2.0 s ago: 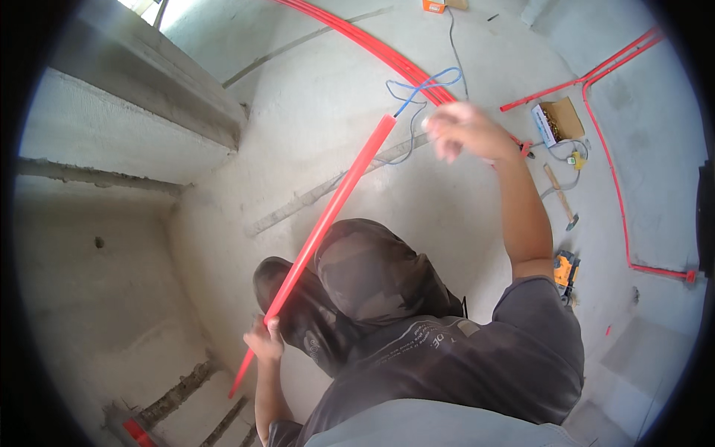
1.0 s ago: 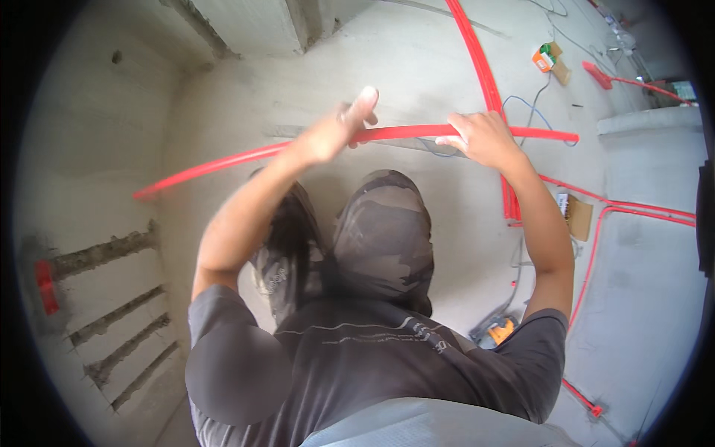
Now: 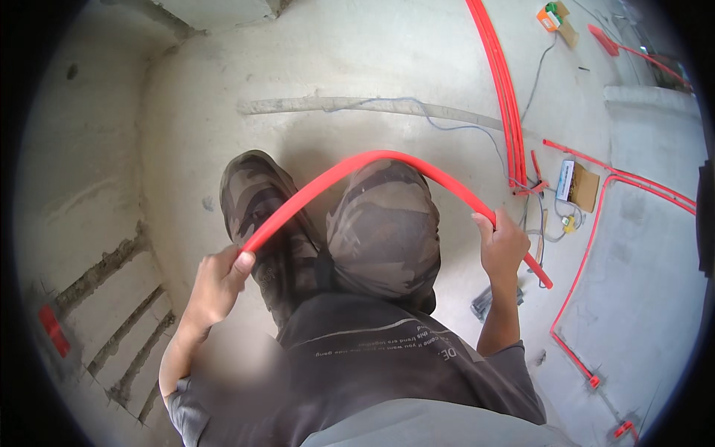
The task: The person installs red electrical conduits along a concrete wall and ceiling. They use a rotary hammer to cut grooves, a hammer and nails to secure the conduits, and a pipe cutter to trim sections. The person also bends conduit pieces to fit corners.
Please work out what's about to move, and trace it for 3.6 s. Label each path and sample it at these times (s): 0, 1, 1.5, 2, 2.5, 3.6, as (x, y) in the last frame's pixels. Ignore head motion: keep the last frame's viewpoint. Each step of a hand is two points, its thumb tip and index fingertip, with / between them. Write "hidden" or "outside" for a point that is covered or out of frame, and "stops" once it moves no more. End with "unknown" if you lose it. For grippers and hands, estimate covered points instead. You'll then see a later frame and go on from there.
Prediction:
red conduit pipe: (363, 159) (366, 164) (373, 161) (373, 160) outside hidden
bending spring with blue pull wire: (430, 121) (434, 127) (412, 123) (415, 153) (460, 143) (493, 270)
left hand: (249, 249)/(240, 272) (312, 286)/(311, 295) (304, 228)/(298, 253) (310, 254)/(311, 273) (277, 99)/(242, 115) (428, 24)/(412, 42)
right hand: (473, 211)/(495, 225) (458, 219)/(478, 234) (463, 261)/(470, 267) (458, 277)/(456, 287) (541, 152)/(501, 152) (530, 57)/(403, 58)

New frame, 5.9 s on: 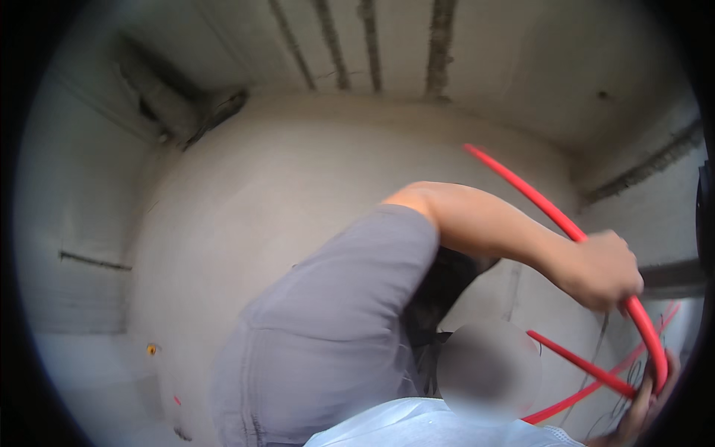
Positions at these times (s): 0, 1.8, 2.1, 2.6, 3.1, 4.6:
red conduit pipe: (655, 352) (423, 160) (423, 107) (413, 116) (576, 92) (516, 370)
bending spring with blue pull wire: hidden (519, 302) (519, 274) (516, 231) (555, 274) (535, 362)
left hand: (609, 305)/(611, 299) (417, 108)/(422, 132) (419, 81)/(414, 92) (419, 89)/(413, 94) (566, 159)/(552, 160) (492, 287)/(472, 262)
right hand: (658, 361)/(671, 344) (487, 239)/(489, 237) (521, 193)/(523, 189) (498, 196)/(502, 197) (509, 207)/(515, 207) (516, 420)/(508, 393)

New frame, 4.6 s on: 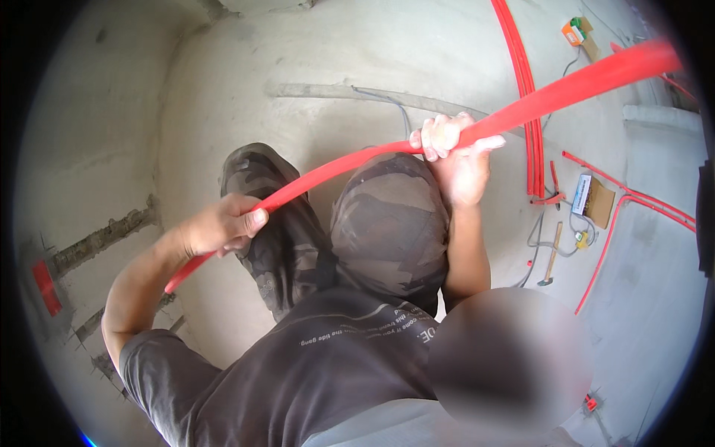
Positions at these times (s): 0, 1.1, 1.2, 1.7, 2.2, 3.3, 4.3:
red conduit pipe: (408, 146) outside outside (102, 197) (162, 213) (171, 310) (131, 229)
bending spring with blue pull wire: (400, 106) (275, 190) (267, 170) (276, 168) (306, 117) (321, 131) (270, 161)
left hand: (268, 211)/(247, 234) (180, 102)/(171, 136) (163, 94)/(163, 125) (123, 169)/(128, 170) (139, 210)/(144, 210) (146, 322)/(156, 324) (103, 234)/(99, 244)
right hand: (509, 140)/(454, 148) outside outside (215, 130)/(234, 124) (233, 99)/(232, 92) (422, 50)/(426, 39) (196, 125)/(199, 111)

